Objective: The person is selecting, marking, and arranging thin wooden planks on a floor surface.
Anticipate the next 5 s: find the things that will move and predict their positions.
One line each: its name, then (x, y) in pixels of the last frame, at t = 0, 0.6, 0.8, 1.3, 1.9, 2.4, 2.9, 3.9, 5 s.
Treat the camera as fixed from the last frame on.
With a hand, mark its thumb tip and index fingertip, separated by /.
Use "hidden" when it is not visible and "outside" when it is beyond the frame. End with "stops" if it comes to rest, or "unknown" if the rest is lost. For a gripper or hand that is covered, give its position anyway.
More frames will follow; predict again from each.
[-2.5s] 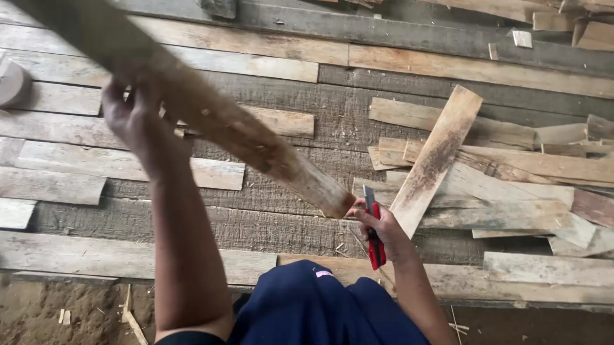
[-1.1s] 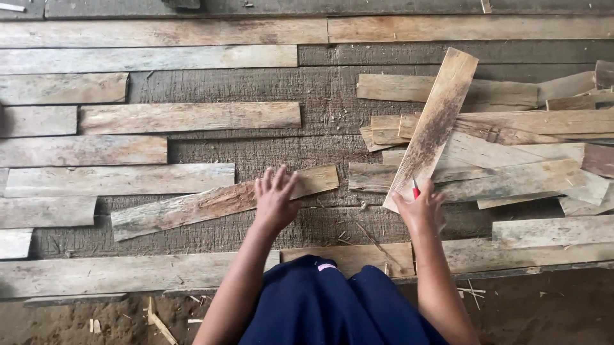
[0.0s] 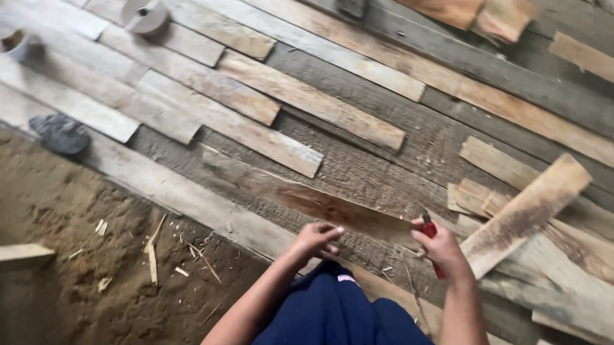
red utility knife: (432, 238) (319, 203) (287, 198) (273, 190) (282, 192) (283, 193) (295, 189) (313, 210) (337, 200)
wood plank with reddish-brown knot: (312, 204) (243, 183) (217, 179) (201, 171) (208, 175) (209, 174) (214, 176) (216, 178) (244, 153)
left hand: (343, 228)/(338, 230) (244, 188)/(240, 198) (177, 178)/(156, 171) (118, 143)/(123, 129) (135, 143)/(132, 132) (135, 143)/(136, 132) (136, 144)/(135, 133) (132, 147)/(138, 135) (107, 107)/(119, 103)
right hand: (409, 238)/(410, 225) (309, 211)/(307, 205) (275, 204)/(277, 202) (263, 202)/(266, 200) (268, 207)/(277, 202) (272, 203)/(279, 199) (281, 201)/(285, 197) (300, 220)/(307, 215) (331, 209)/(329, 206)

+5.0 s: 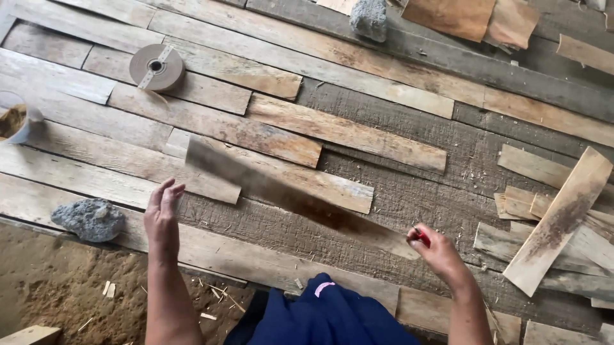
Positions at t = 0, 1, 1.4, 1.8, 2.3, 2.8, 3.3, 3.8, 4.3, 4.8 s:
red utility knife: (416, 236) (495, 204) (557, 225) (522, 240) (510, 212) (484, 218) (477, 210) (499, 196) (481, 208) (470, 209)
wood plank with reddish-brown knot: (302, 201) (336, 163) (350, 171) (367, 177) (377, 182) (407, 192) (408, 189) (418, 190) (427, 182) (425, 185)
left hand: (170, 191)/(176, 181) (321, 168)/(320, 173) (329, 178)/(329, 184) (343, 182)/(342, 188) (353, 187)/(352, 189) (382, 194)/(379, 195) (373, 194)/(359, 177) (376, 180)/(371, 181) (382, 187)/(373, 178) (309, 173)/(317, 152)
right hand: (412, 246)/(408, 243) (487, 203)/(493, 189) (539, 226)/(545, 213) (518, 239)/(519, 223) (505, 210)/(510, 195) (464, 231)/(472, 198) (473, 223)/(463, 202) (485, 199)/(485, 189) (469, 218)/(468, 179) (464, 217)/(463, 182)

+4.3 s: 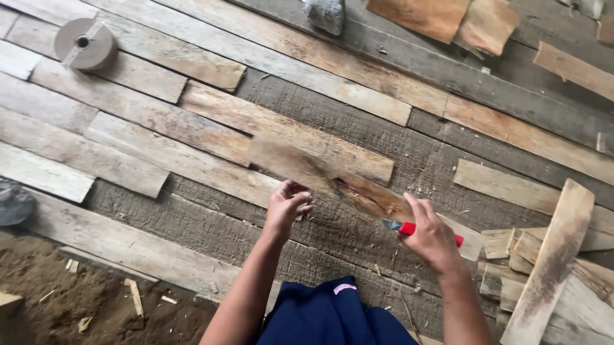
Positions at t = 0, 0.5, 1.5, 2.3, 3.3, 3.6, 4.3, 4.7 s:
red utility knife: (413, 229) (408, 227) (403, 217) (403, 216) (391, 175) (392, 178) (526, 295) (550, 315)
short tan plank with dark speckles: (550, 264) (550, 264) (550, 264) (550, 264) (550, 264) (550, 264) (557, 262) (565, 273)
left hand: (311, 195)/(305, 185) (239, 172)/(251, 151) (259, 168)/(262, 148) (259, 166)/(262, 145) (308, 139)/(305, 119) (307, 141)/(305, 119) (344, 217)/(355, 197) (388, 259)/(401, 245)
right hand: (399, 238)/(403, 197) (402, 235)/(404, 198) (393, 229)/(395, 193) (392, 228)/(395, 191) (381, 180)/(393, 156) (382, 182)/(391, 159) (506, 290)/(547, 293) (532, 307)/(574, 311)

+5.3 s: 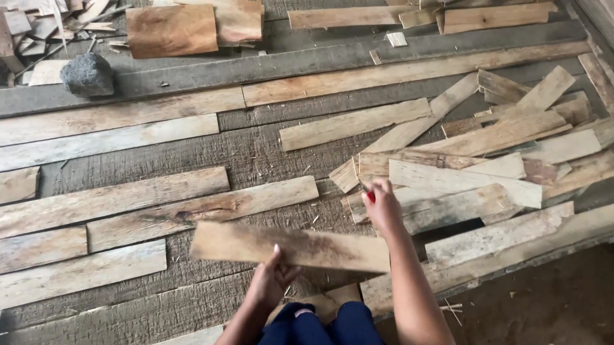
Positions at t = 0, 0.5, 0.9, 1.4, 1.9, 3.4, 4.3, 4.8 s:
red utility knife: (370, 197) (325, 141) (327, 126) (396, 154) (372, 169) (300, 190) (330, 138) (324, 132)
short tan plank with dark speckles: (291, 247) (297, 260) (285, 261) stops
weathered tan wood plank: (355, 124) (357, 123) (360, 121) (452, 171) stops
long pale wood plank: (411, 128) (411, 128) (411, 128) (411, 128) (417, 125) (301, 151) (355, 112) (343, 105)
left hand: (279, 248)/(294, 248) (292, 234)/(300, 249) (319, 188)/(323, 182) (336, 183)/(331, 172) (345, 184)/(341, 174) (133, 206)/(134, 209) (248, 150)/(230, 129) (259, 125)/(244, 112)
right hand: (364, 195)/(364, 184) (335, 146)/(319, 120) (333, 130)/(325, 124) (393, 155)/(389, 139) (365, 172)/(369, 159) (296, 159)/(300, 164) (328, 113)/(333, 117) (320, 108)/(327, 113)

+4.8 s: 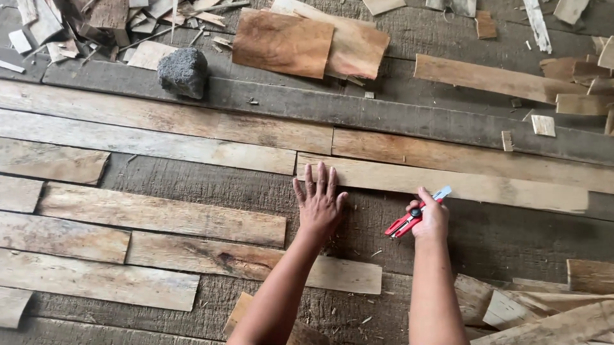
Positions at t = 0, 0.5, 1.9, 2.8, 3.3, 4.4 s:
red utility knife: (413, 216) (463, 238) outside outside outside outside
short tan plank with dark speckles: (293, 333) (293, 333) (376, 331) outside outside outside
long pale wood plank: (443, 185) (498, 154) outside outside outside outside
left hand: (346, 193)/(332, 170) (362, 222)/(370, 216) outside outside outside/(313, 326) outside
right hand: (419, 187)/(425, 194) (468, 187)/(460, 195) outside outside outside outside

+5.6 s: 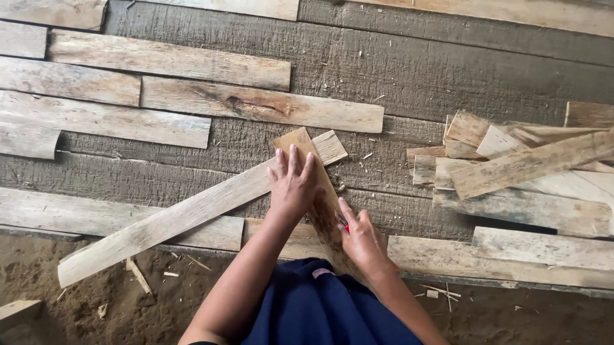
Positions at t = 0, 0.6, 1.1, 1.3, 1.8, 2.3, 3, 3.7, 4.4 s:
red utility knife: (345, 227) (353, 188) (330, 159) (335, 182) (341, 195) hidden hidden hidden hidden
right hand: (340, 229)/(340, 201) (337, 162)/(342, 165) (318, 174)/(328, 160) (321, 205)/(332, 171) (321, 208)/(338, 184) (316, 158)/(323, 157) (323, 168)/(328, 167) (326, 175)/(333, 176) (322, 168)/(327, 165)

